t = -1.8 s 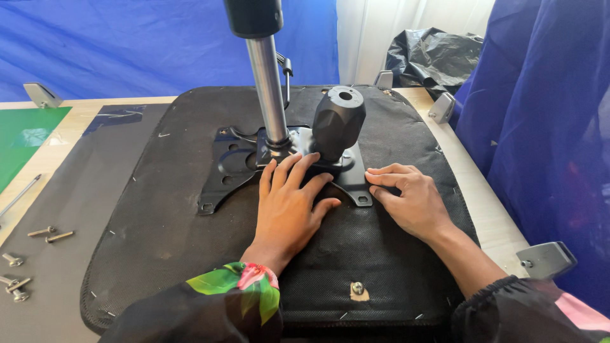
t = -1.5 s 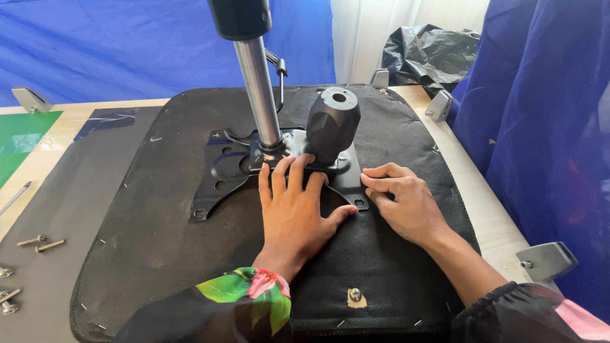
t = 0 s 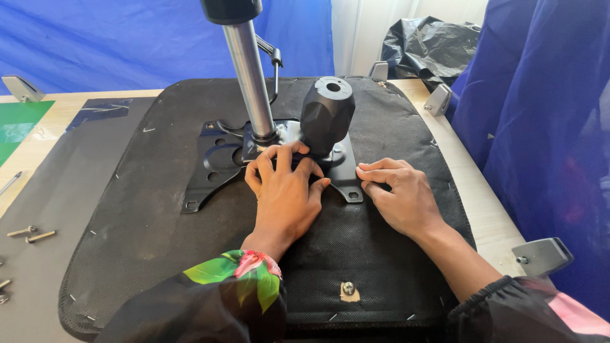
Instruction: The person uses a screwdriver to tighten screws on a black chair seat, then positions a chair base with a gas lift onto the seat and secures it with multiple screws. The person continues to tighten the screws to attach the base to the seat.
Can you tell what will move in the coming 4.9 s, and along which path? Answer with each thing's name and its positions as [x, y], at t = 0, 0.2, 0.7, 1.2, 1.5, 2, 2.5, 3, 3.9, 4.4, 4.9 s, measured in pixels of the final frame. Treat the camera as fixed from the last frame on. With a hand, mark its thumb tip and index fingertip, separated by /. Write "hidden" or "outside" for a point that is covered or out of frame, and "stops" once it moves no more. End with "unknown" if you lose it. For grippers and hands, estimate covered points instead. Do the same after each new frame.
left hand: [327, 184]/[318, 178] [327, 185]/[318, 179] [336, 190]/[318, 178] [352, 207]/[316, 176] [353, 206]/[316, 175] [353, 205]/[316, 176] [353, 206]/[318, 177] [351, 208]/[317, 177] [354, 208]/[319, 182] stops
right hand: [366, 182]/[359, 172] [368, 183]/[360, 174] [366, 183]/[359, 173] [365, 182]/[358, 173] [366, 182]/[358, 173] [366, 182]/[359, 172] [366, 185]/[352, 161] [366, 185]/[352, 166] stops

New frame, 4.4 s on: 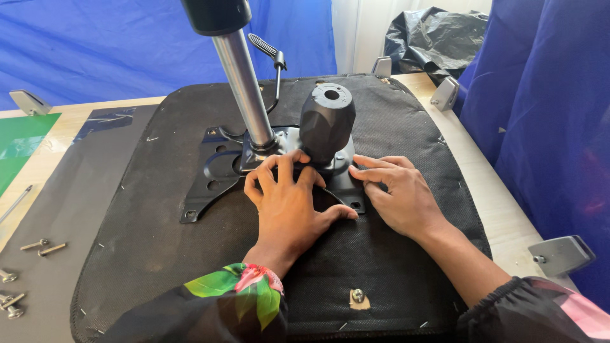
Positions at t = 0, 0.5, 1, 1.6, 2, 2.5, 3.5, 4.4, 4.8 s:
left hand: [355, 215]/[318, 188] [357, 217]/[319, 189] [357, 219]/[319, 190] [356, 217]/[319, 190] [331, 219]/[308, 178] [211, 225]/[178, 194] [206, 222]/[187, 205] [207, 221]/[194, 205] [206, 221]/[195, 208]
right hand: [367, 182]/[352, 169] [367, 183]/[352, 170] [368, 185]/[354, 170] [368, 186]/[355, 170] [378, 173]/[366, 163] [230, 220]/[226, 199] [231, 198]/[233, 195] stops

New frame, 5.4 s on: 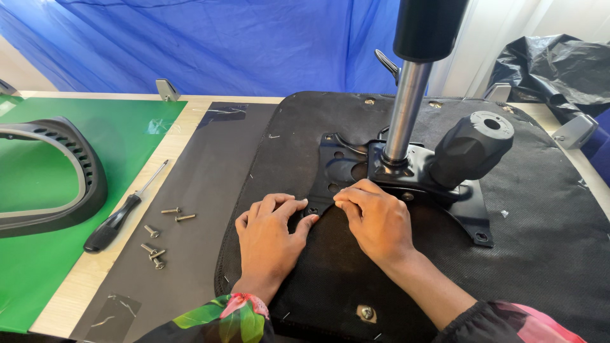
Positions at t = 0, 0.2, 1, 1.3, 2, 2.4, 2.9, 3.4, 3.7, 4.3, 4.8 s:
black-handled screwdriver: [131, 201] [131, 201] [131, 201] [131, 201] [131, 201] [131, 201] [131, 201] [138, 206] [135, 207] [184, 187] [268, 193]
silver screw: [185, 217] [185, 217] [185, 217] [185, 217] [185, 217] [185, 217] [185, 217] [180, 224] [188, 213] [209, 188] [312, 202]
left hand: [313, 218]/[303, 205] [313, 218]/[303, 205] [313, 219]/[303, 204] [313, 218]/[303, 205] [309, 229]/[300, 208] [249, 245]/[249, 224] [157, 233]/[152, 213] [146, 233]/[149, 214] [137, 239]/[147, 214] [182, 202]/[180, 184] [282, 214]/[279, 195]
right hand: [339, 201]/[339, 198] [339, 202]/[338, 198] [338, 201]/[339, 198] [338, 200]/[340, 197] [338, 206]/[338, 198] [256, 219]/[255, 211] [171, 237]/[171, 219] [171, 231]/[171, 216] [172, 227]/[174, 214] [202, 194]/[200, 184] [306, 206]/[306, 192]

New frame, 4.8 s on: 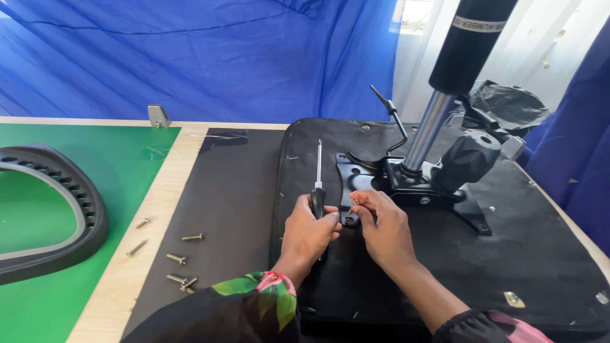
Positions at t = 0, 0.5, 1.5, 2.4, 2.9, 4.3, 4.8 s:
silver screw: [355, 203] [349, 210] [350, 216] [353, 214] [347, 215] stops
right hand: [355, 205]/[352, 194] [352, 211]/[348, 202] [345, 221]/[350, 209] [346, 220]/[345, 206] [344, 221]/[348, 209] [346, 218]/[353, 215] [346, 217]/[350, 211]

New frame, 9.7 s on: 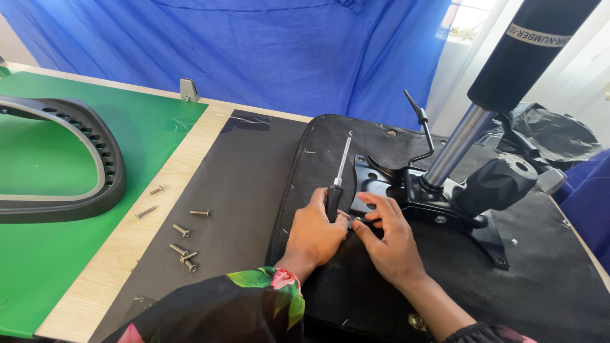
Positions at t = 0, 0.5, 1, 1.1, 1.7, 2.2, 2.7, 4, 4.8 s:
black-handled screwdriver: [335, 191] [334, 192] [335, 192] [334, 193] [335, 194] [352, 214] [417, 178] [394, 178] [397, 172]
left hand: [341, 216]/[332, 194] [341, 216]/[332, 195] [341, 216]/[332, 195] [340, 216]/[332, 196] [342, 214]/[333, 196] [341, 195]/[360, 199] [364, 235]/[349, 214] [356, 226]/[348, 222] [358, 227]/[349, 224]
right hand: [354, 225]/[359, 206] [351, 223]/[356, 216] [353, 226]/[356, 208] [353, 227]/[351, 211] [349, 226]/[363, 207] [356, 242]/[347, 195] [415, 169]/[414, 170] [393, 158]/[417, 110] [402, 138]/[406, 109]

